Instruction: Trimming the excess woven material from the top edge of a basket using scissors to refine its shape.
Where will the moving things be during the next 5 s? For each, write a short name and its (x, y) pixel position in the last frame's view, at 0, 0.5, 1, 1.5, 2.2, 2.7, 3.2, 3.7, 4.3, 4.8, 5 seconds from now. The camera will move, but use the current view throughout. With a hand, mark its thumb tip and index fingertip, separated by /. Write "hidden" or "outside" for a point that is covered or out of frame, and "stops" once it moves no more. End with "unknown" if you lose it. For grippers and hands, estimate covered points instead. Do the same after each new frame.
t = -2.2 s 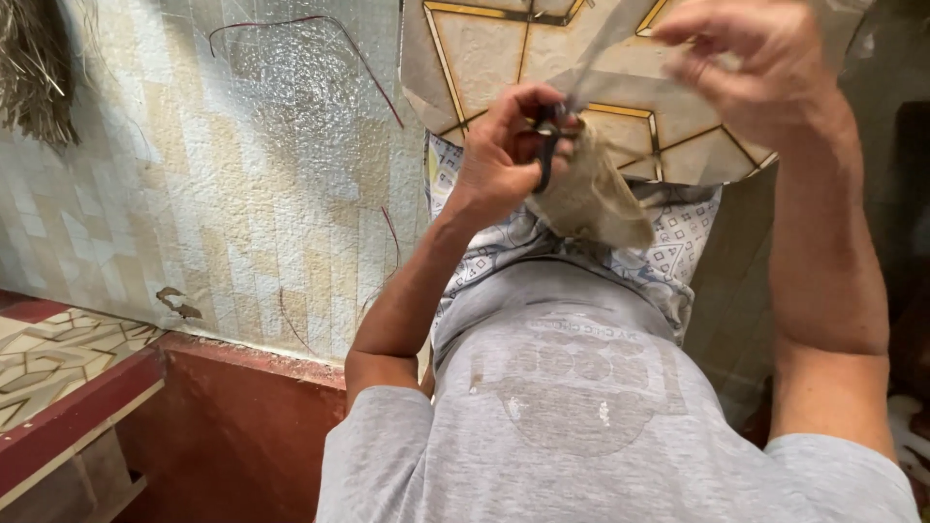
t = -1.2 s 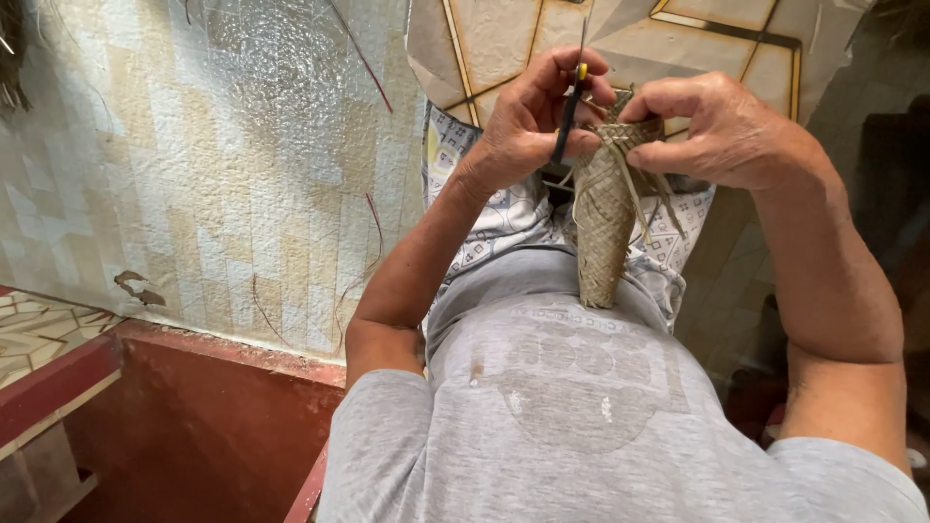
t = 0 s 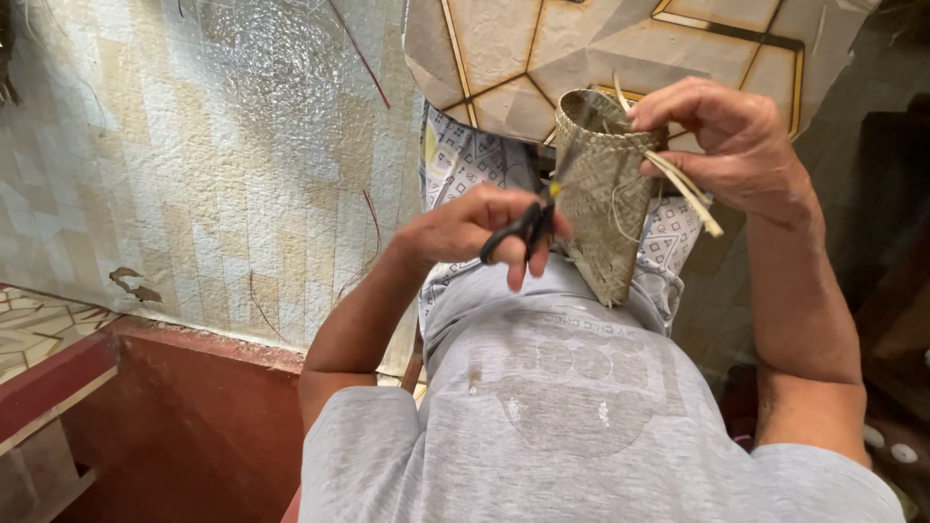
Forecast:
black-handled scissors: (546, 200) (566, 239) (584, 215) (588, 206) (590, 208) (581, 105) (526, 93) (568, 81) (568, 75) (615, 81) (621, 70)
woven straw basket: (602, 192) (596, 193) (594, 194) (590, 189) (592, 193) (595, 211) (617, 184) (600, 213) (587, 215) (610, 220) (620, 214)
bunch of straw strip ends: (683, 189) (671, 191) (660, 193) (657, 201) (657, 217) (652, 205) (853, 60) hidden hidden hidden hidden
long thin straw strip ends: hidden hidden hidden hidden hidden hidden hidden (627, 184) (612, 188) (670, 218) (676, 209)
left hand: (524, 251)/(564, 224) (533, 290)/(564, 277) (544, 264)/(582, 256) (548, 249)/(588, 245) (556, 255)/(583, 244) (589, 169)/(583, 88) (553, 159)/(553, 49) (581, 160)/(592, 30) (586, 163)/(592, 46) (610, 156)/(628, 59) (611, 150)/(627, 54)
right hand: (647, 175)/(647, 129) (649, 201)/(670, 137) (661, 183)/(655, 174) (641, 181)/(641, 187) (638, 185)/(635, 191) (643, 163)/(636, 167) (866, 78)/(864, 57) (653, 160)/(655, 114) (614, 179)/(610, 130) (633, 182)/(633, 137) (653, 177)/(638, 135)

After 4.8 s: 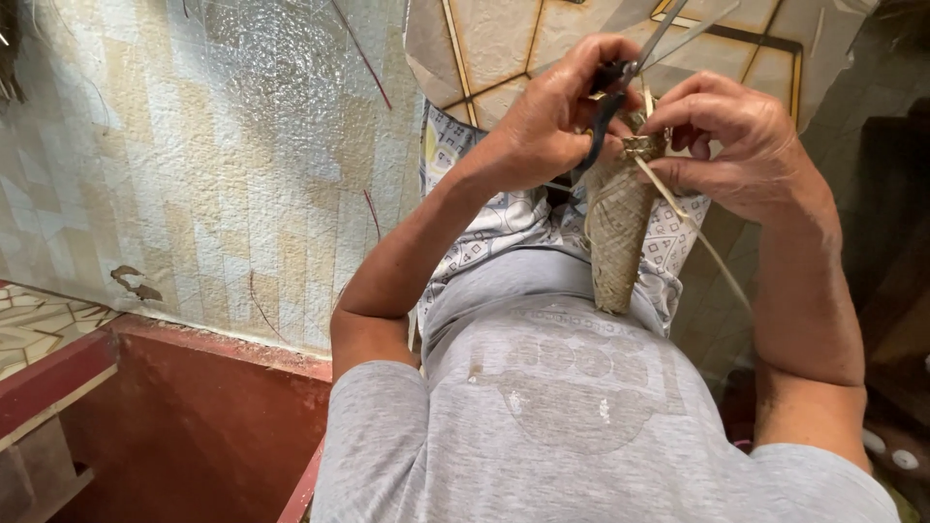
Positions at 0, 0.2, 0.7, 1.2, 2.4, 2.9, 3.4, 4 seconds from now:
black-handled scissors: (628, 73) (634, 61) (650, 70) (580, 179) (566, 183) (568, 175) (558, 124) (571, 107)
woven straw basket: (620, 211) (630, 205) (635, 205) (614, 169) (558, 154) (550, 150) (577, 151) (577, 151)
long thin straw strip ends: (680, 212) (686, 203) (696, 176) (669, 154) (605, 155) (607, 154) (663, 105) (652, 100)
left hand: (621, 149)/(642, 50) (622, 143)/(641, 45) (628, 146)/(654, 31) (560, 250)/(594, 215) (540, 242)/(564, 223) (541, 242)/(560, 225) (611, 198)/(595, 116) (604, 164)/(574, 92)
right hand: (643, 175)/(645, 130) (663, 171)/(649, 128) (698, 123)/(697, 138) (674, 156)/(664, 156) (611, 164)/(603, 167) (611, 160)/(601, 164) (686, 76)/(693, 67) (676, 72)/(685, 63)

